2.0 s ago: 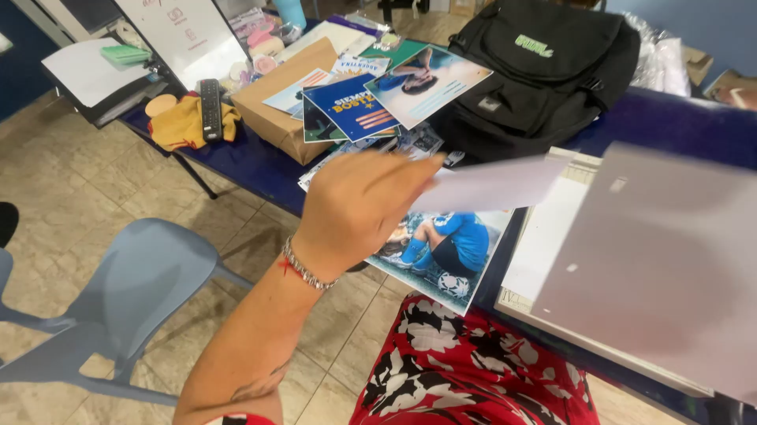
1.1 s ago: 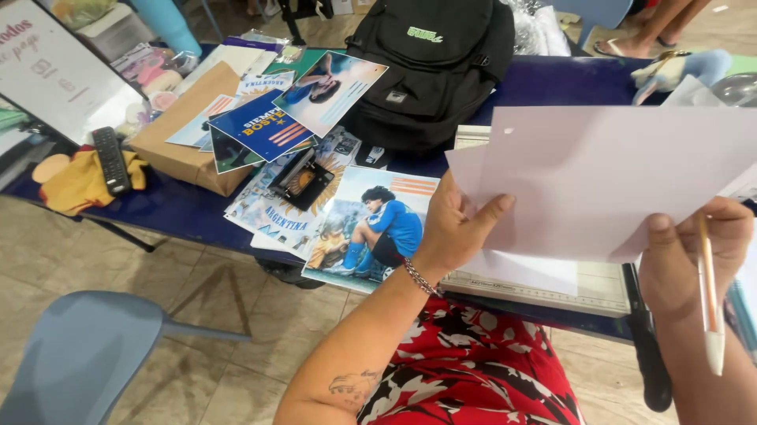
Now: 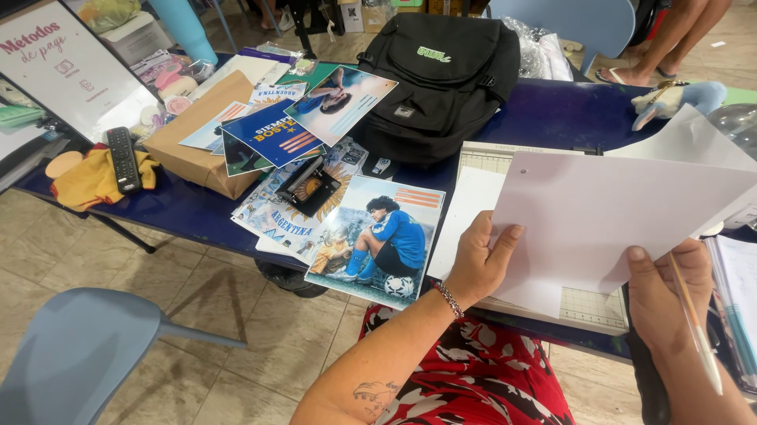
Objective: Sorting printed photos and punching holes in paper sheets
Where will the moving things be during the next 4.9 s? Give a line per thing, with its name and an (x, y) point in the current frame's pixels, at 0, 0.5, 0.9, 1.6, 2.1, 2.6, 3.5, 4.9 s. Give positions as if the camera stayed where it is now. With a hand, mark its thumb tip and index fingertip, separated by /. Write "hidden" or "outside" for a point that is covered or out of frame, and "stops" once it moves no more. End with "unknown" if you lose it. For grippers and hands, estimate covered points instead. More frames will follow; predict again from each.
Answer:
white hole-punched sheet: (609, 221) (609, 211) (596, 213) (586, 219) (583, 225) (572, 217) (564, 221) (606, 239)
orange and white ballpoint pen: (694, 321) (693, 325) (707, 275) (695, 271) (693, 275) (645, 399) (564, 390) (618, 363)
left hand: (516, 231)/(510, 237) (513, 231)/(499, 243) (510, 231)/(515, 234) (499, 239)/(509, 228) (503, 251)/(516, 248) (502, 259)/(518, 261) (510, 274)/(527, 285) (526, 297)/(547, 266)
right hand: (636, 252)/(661, 242) (631, 255)/(656, 242) (643, 244)/(674, 228) (647, 253)/(677, 234) (643, 258)/(667, 226) (574, 342)/(565, 322) (505, 324)/(508, 335) (541, 277)/(552, 300)

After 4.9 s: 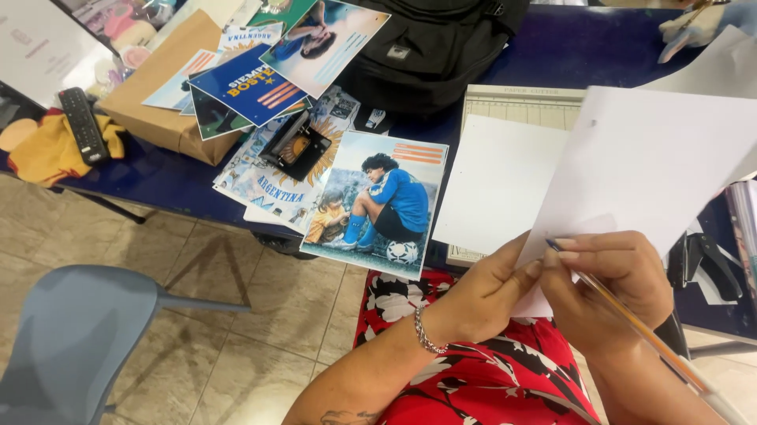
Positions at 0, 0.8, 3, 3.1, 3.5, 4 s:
white hole-punched sheet: (639, 195) (627, 195) (593, 232) (589, 226) (603, 234) (621, 268)
left hand: (541, 265)/(565, 227) (549, 268)/(576, 234) (500, 201)/(490, 228) (500, 198)/(511, 209) (514, 241)/(535, 209) (523, 259)/(544, 219)

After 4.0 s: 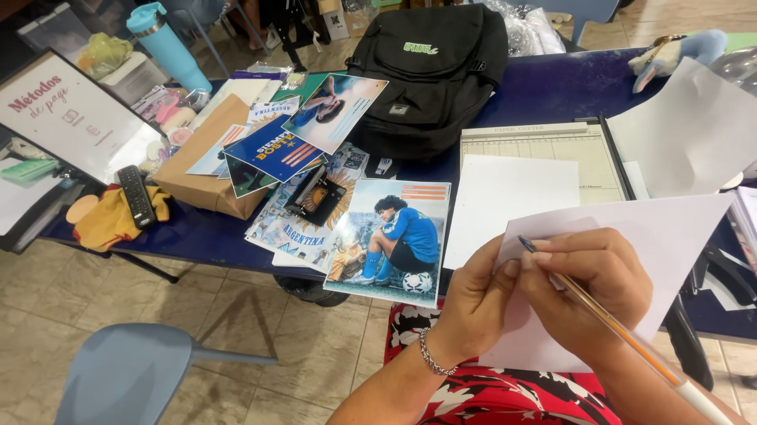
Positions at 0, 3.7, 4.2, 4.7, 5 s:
white hole-punched sheet: (597, 266) (537, 205) (539, 150) (632, 149) (624, 173)
photo of footballer sitting on a ball: (390, 241) (375, 181) (423, 201) (497, 158) hidden
orange and white ballpoint pen: (621, 331) hidden (688, 203) (751, 244) (751, 242)
left hand: (513, 267)/(527, 232) (301, 201)/(303, 195) (419, 131)/(430, 113) (525, 201)/(510, 193) (526, 200)/(520, 176)
right hand: (529, 249)/(548, 265) (613, 195)/(583, 165) (631, 155)/(651, 141) (694, 177)/(726, 168) (679, 193)/(704, 145)

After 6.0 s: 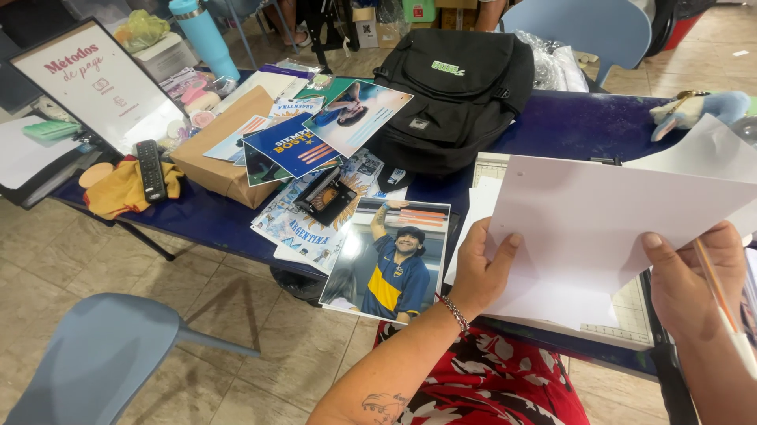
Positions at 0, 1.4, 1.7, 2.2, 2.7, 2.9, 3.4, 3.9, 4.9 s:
white hole-punched sheet: (597, 236) (597, 196) (599, 210) (596, 217) (608, 206) (608, 212) (604, 217) (602, 218) (605, 246)
orange and white ballpoint pen: (724, 307) (716, 240) (708, 274) (706, 298) (724, 266) (723, 269) (725, 271) (721, 277) (630, 386)
left hand: (516, 237)/(512, 221) (508, 229)/(506, 247) (499, 239)/(507, 245) (502, 249)/(491, 261) (510, 253)/(512, 260) (508, 253)/(500, 268) (507, 253)/(501, 270) (511, 253)/(523, 233) (532, 283)/(534, 297)
right hand: (651, 240)/(681, 216) (656, 221)/(683, 203) (638, 235)/(662, 204) (628, 245)/(662, 221) (658, 242)/(696, 212) (657, 244)/(696, 218) (656, 246)/(699, 221) (655, 253)/(703, 236) (570, 327)/(576, 322)

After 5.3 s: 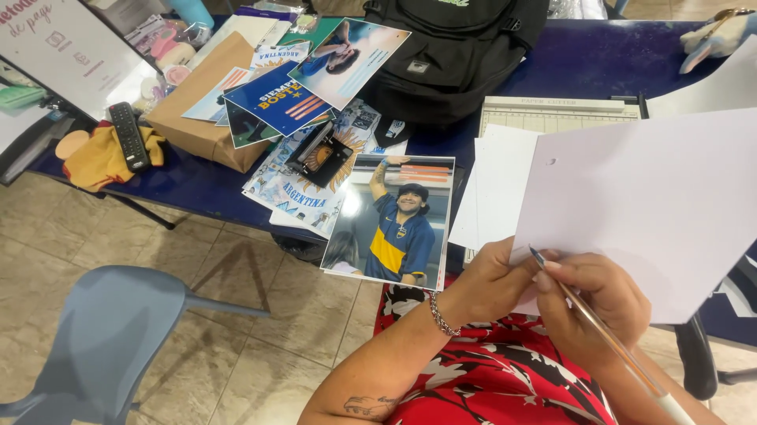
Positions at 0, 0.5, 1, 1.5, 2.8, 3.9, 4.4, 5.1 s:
white hole-punched sheet: (633, 213) (636, 216) (633, 216) (598, 182) (558, 164) (627, 194) stops
orange and white ballpoint pen: (609, 336) (616, 340) (613, 340) (618, 349) (570, 361) (656, 298) (655, 297) (648, 292)
left hand: (545, 260)/(562, 261) (547, 261)/(563, 267) (544, 261)/(562, 264) (524, 232)/(521, 252) (500, 216)/(510, 204) (538, 260)/(538, 276) stops
right hand: (547, 269)/(554, 272) (548, 267)/(554, 272) (547, 267)/(550, 273) (559, 290)/(572, 287) (518, 298)/(526, 302) (562, 212)/(580, 214) (560, 212)/(577, 215) (558, 210)/(574, 213)

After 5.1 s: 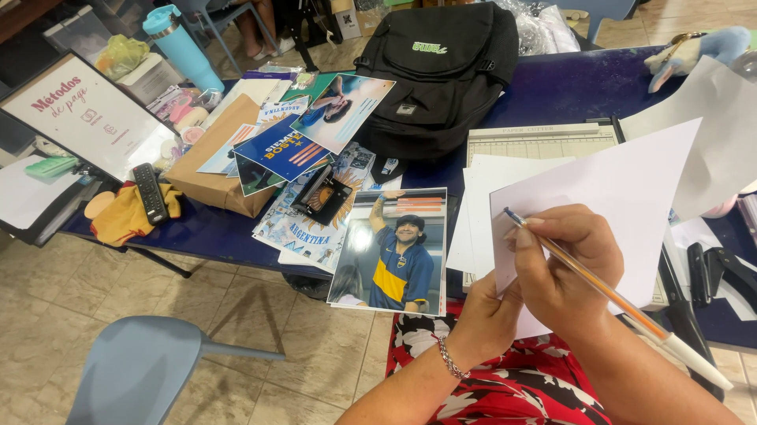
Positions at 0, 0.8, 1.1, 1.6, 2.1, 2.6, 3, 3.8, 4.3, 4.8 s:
white hole-punched sheet: (597, 210) (564, 206) (551, 214) (567, 215) (589, 155) (638, 158) (558, 195) (611, 186) (608, 194) (608, 199)
photo of waving man in blue and yellow jersey: (389, 249) (389, 249) (389, 249) (390, 260) (368, 201) (467, 176) (543, 132) hidden hidden hidden
orange and white ballpoint pen: (617, 299) (709, 240) (653, 214) (656, 225) (675, 232) (701, 242) (729, 253) (750, 265) outside outside
left hand: (525, 278)/(530, 294) (509, 230)/(514, 214) (478, 244)/(459, 208) (351, 322)/(368, 287) (284, 222)/(288, 208) (413, 163)/(427, 146) (456, 154)/(470, 117) (504, 201)/(503, 168) (499, 193)/(501, 179) (522, 147)/(530, 118)
right hand: (529, 229)/(541, 231) (629, 214)/(657, 201) (606, 208)/(625, 198) (625, 196)/(638, 190) (689, 167)/(681, 154) (719, 175)/(732, 158) (639, 200)/(660, 186) (682, 207)/(713, 193) (685, 207)/(720, 186) (688, 201)/(726, 183)

